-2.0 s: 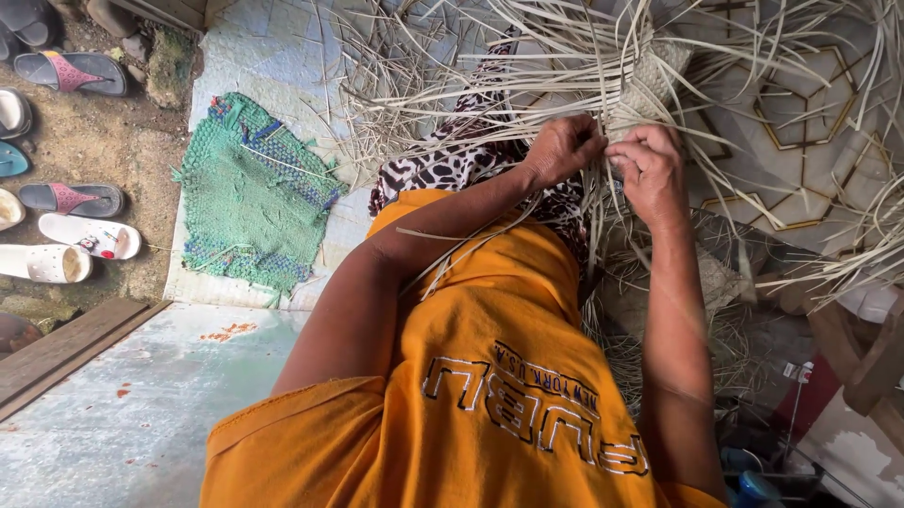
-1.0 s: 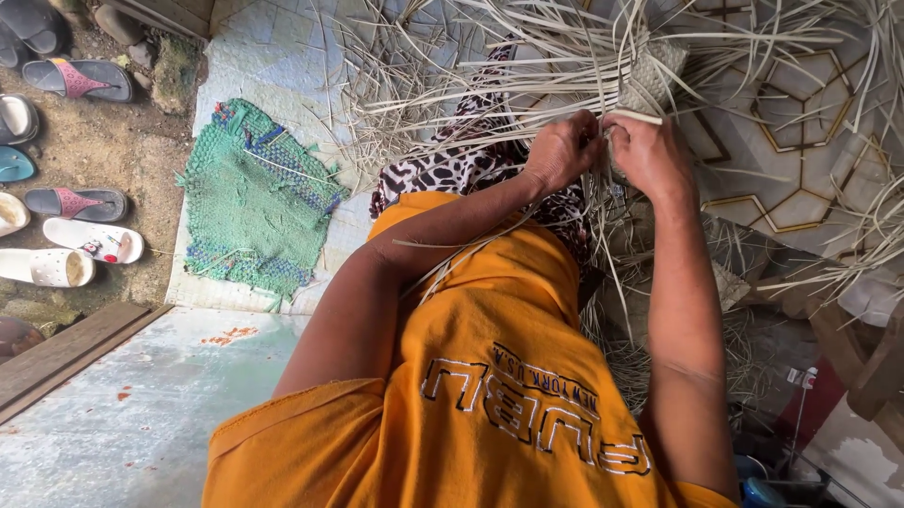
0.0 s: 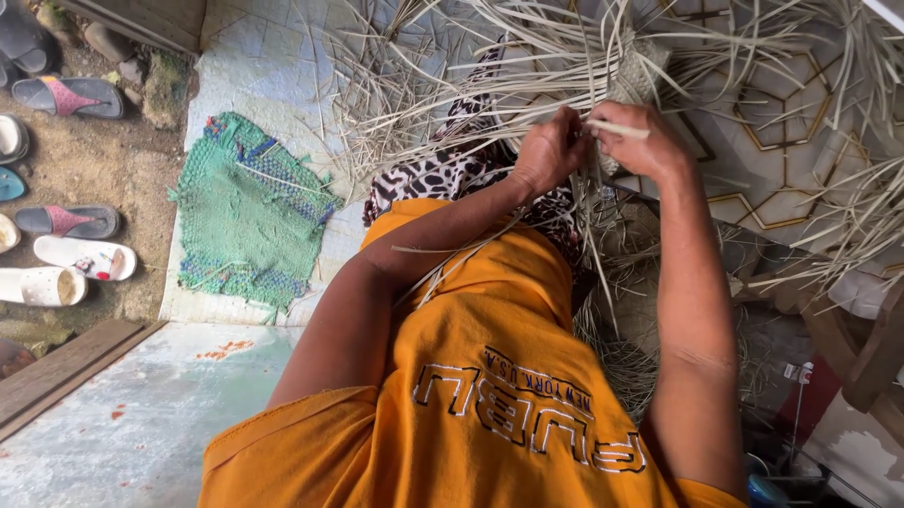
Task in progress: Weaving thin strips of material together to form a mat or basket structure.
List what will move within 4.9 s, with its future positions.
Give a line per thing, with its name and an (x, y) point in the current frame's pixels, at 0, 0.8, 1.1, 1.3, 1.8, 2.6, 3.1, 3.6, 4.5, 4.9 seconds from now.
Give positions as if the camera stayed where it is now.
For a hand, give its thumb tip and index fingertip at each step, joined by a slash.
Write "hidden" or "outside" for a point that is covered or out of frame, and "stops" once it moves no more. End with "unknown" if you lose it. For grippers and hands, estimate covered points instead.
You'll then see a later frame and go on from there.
partly woven straw basket with loose strips: (630, 87) (631, 90) (632, 85) (626, 86) (619, 82) (615, 91) (618, 90) (617, 93) (614, 99) (618, 101)
left hand: (590, 140)/(578, 130) (589, 131)/(585, 138) (592, 138)/(587, 149) (592, 151)/(578, 156) (583, 147)/(584, 149) (611, 226)/(608, 215) (583, 146)/(581, 149) (577, 151)/(582, 159) (580, 152)/(586, 161) (589, 152)/(588, 159)
right hand: (604, 130)/(595, 126) (596, 131)/(599, 135) (613, 135)/(605, 130) (614, 132)/(603, 125) (581, 124)/(586, 124) (605, 127)/(596, 119) (602, 127)/(597, 125) (589, 133)/(588, 131) (628, 109)/(624, 109) (614, 142)/(611, 138)

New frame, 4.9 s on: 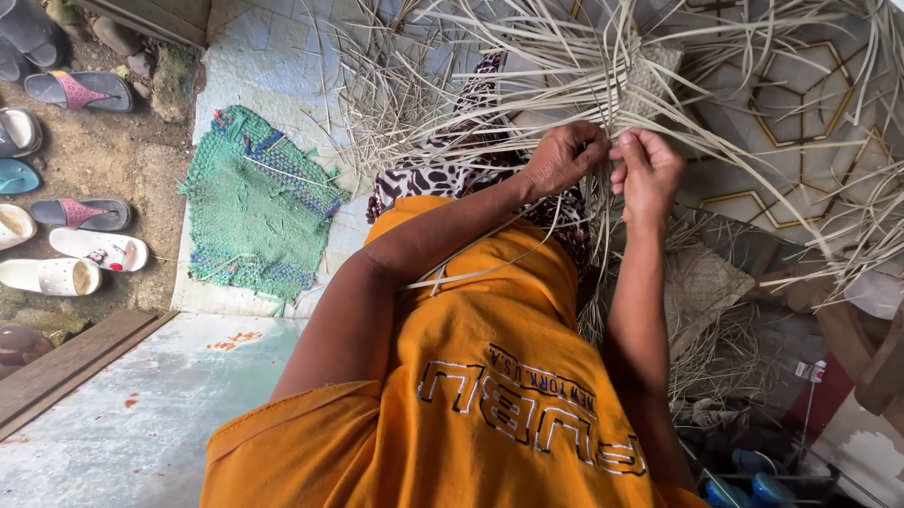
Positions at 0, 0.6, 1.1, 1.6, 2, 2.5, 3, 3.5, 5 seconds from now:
partly woven straw basket with loose strips: (636, 93) (636, 92) (644, 87) (648, 87) (648, 100) (649, 104) (652, 116) (634, 131) (624, 112)
left hand: (603, 145)/(602, 153) (610, 143)/(606, 154) (601, 142)/(604, 142) (610, 137)/(606, 141) (609, 138)/(597, 149) (615, 145)/(606, 149) (528, 178)/(561, 146) (399, 142)/(415, 75) (566, 153)/(577, 147)
right hand: (630, 135)/(627, 131) (589, 159)/(593, 153) (621, 125)/(617, 117) (614, 164)/(607, 162) (662, 149)/(759, 89) (652, 192)/(681, 171) (656, 143)/(669, 144) (617, 168)/(665, 155) (594, 165)/(588, 163)

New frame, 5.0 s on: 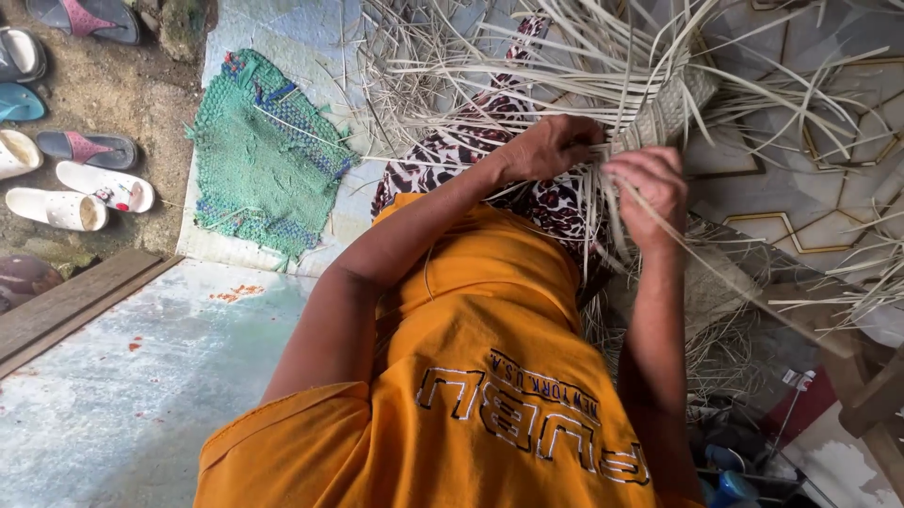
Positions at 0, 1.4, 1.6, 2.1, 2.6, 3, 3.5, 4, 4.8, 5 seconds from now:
partly woven straw basket with loose strips: (655, 116) (662, 108) (663, 99) (648, 87) (647, 86) (658, 97) (661, 111) (664, 105) (667, 117) (671, 129)
left hand: (587, 155)/(600, 149) (594, 155)/(595, 147) (591, 146)/(590, 140) (596, 135)/(594, 140) (592, 138)/(590, 145) (592, 145)/(590, 149) (596, 160)/(592, 155) (592, 168)/(601, 157) (591, 174)/(602, 127) (603, 174)/(634, 142)
right hand: (616, 169)/(609, 167) (617, 139)/(618, 139) (629, 124)/(627, 130) (614, 122)/(614, 123) (611, 118)/(613, 122) (614, 137)/(612, 139) (643, 154)/(642, 140) (615, 155)/(598, 149) (668, 150)/(684, 123) (638, 201)/(643, 170)

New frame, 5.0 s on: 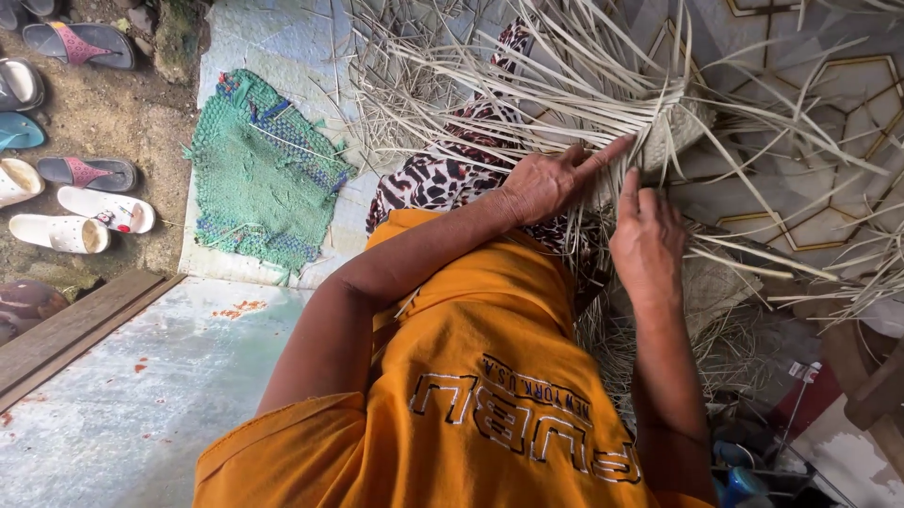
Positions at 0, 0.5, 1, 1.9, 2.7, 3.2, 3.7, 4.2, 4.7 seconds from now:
partly woven straw basket with loose strips: (661, 130) (642, 132) (656, 137) (653, 218) (616, 255) (728, 220) (640, 158) (656, 230) (655, 225)
left hand: (596, 176)/(625, 144) (601, 198)/(632, 167) (593, 201)/(632, 185) (686, 249)/(795, 207) (495, 263)/(538, 182) (639, 93)/(636, 83) (590, 70)/(609, 66) (619, 125)/(647, 141) (627, 114)/(625, 117)
right hand: (631, 202)/(634, 172) (652, 87)/(662, 94) (672, 140)/(694, 153) (645, 233)/(675, 195) (616, 300)/(639, 243) (728, 344)/(805, 280) (640, 307)/(658, 273) (812, 121)/(770, 96) (703, 121)/(643, 121)

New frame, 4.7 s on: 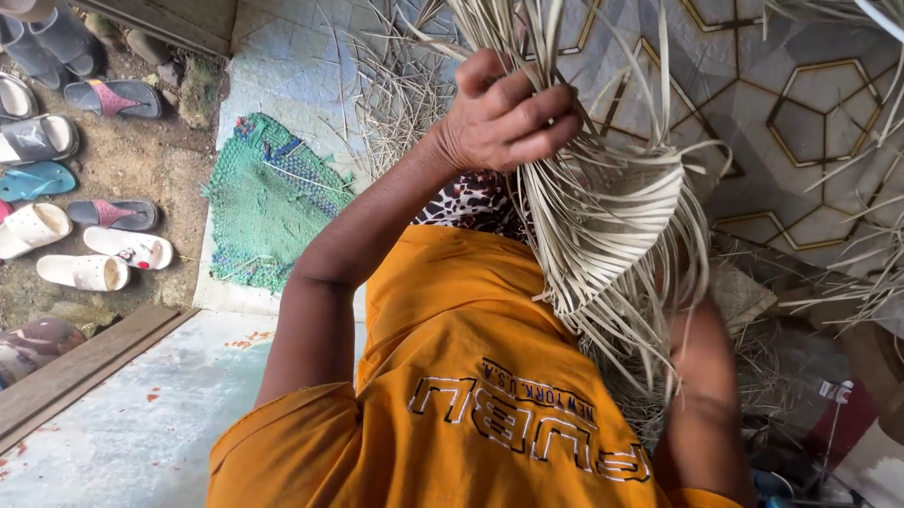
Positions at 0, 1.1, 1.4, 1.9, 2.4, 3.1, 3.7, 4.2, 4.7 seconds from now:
partly woven straw basket with loose strips: (624, 214) (635, 102) (631, 134) (639, 128) (646, 109) (646, 109) (646, 109) (675, 65) (652, 47)
left hand: (584, 112)/(580, 114) (530, 8)/(528, 34) (549, 52)/(629, 43) (588, 19)/(589, 38) (537, 106)/(582, 100) (436, 178)/(440, 172) (393, 225)/(401, 233) (529, 184)/(533, 183) (601, 137)/(597, 130)
right hand: (661, 117)/(612, 124) (657, 202)/(650, 218) (648, 216)/(644, 198) (634, 214)/(630, 223) (791, 227)/(830, 201) (572, 241)/(578, 228) (599, 224)/(607, 204) (621, 185)/(646, 167) (619, 164)/(629, 162)

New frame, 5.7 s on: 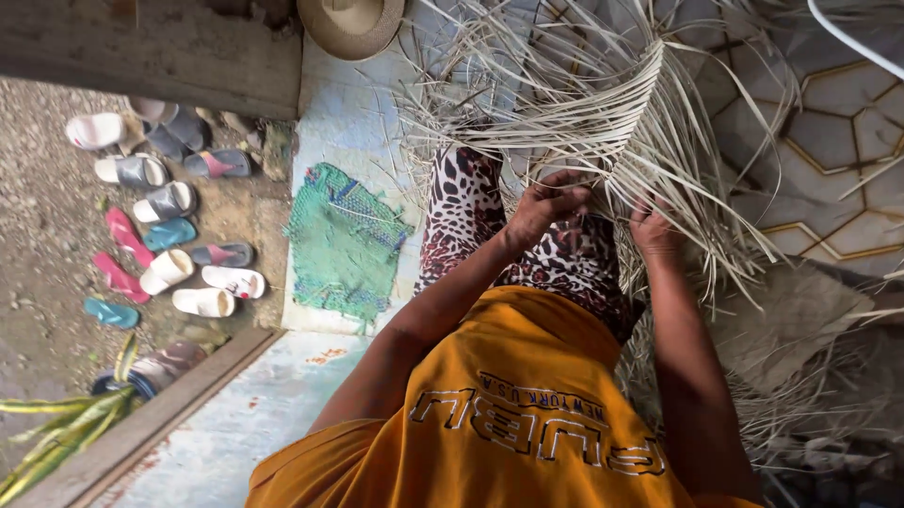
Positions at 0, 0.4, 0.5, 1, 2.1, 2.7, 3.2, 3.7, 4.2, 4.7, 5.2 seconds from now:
partly woven straw basket with loose strips: (633, 104) (630, 117) (639, 115) (654, 113) (638, 123) (647, 130) (654, 133) (651, 117) (642, 131) (637, 162) (638, 165)
left hand: (582, 197)/(581, 175) (593, 206)/(589, 182) (601, 193)/(595, 175) (620, 169)/(609, 172) (546, 168)/(539, 179) (545, 179)/(542, 192) (551, 188)/(547, 200) (570, 229)/(555, 235) (615, 202)/(618, 174) (617, 219)/(610, 207) (622, 216)/(608, 209)
right hand: (645, 204)/(655, 200) (636, 203)/(647, 196) (637, 207)/(646, 203) (648, 202)/(657, 196) (644, 206)/(651, 207) (643, 221)/(648, 219) (624, 236)/(641, 219) (637, 208)/(659, 193) (622, 220)/(646, 202) (626, 262)/(622, 248) (604, 251)/(625, 222)

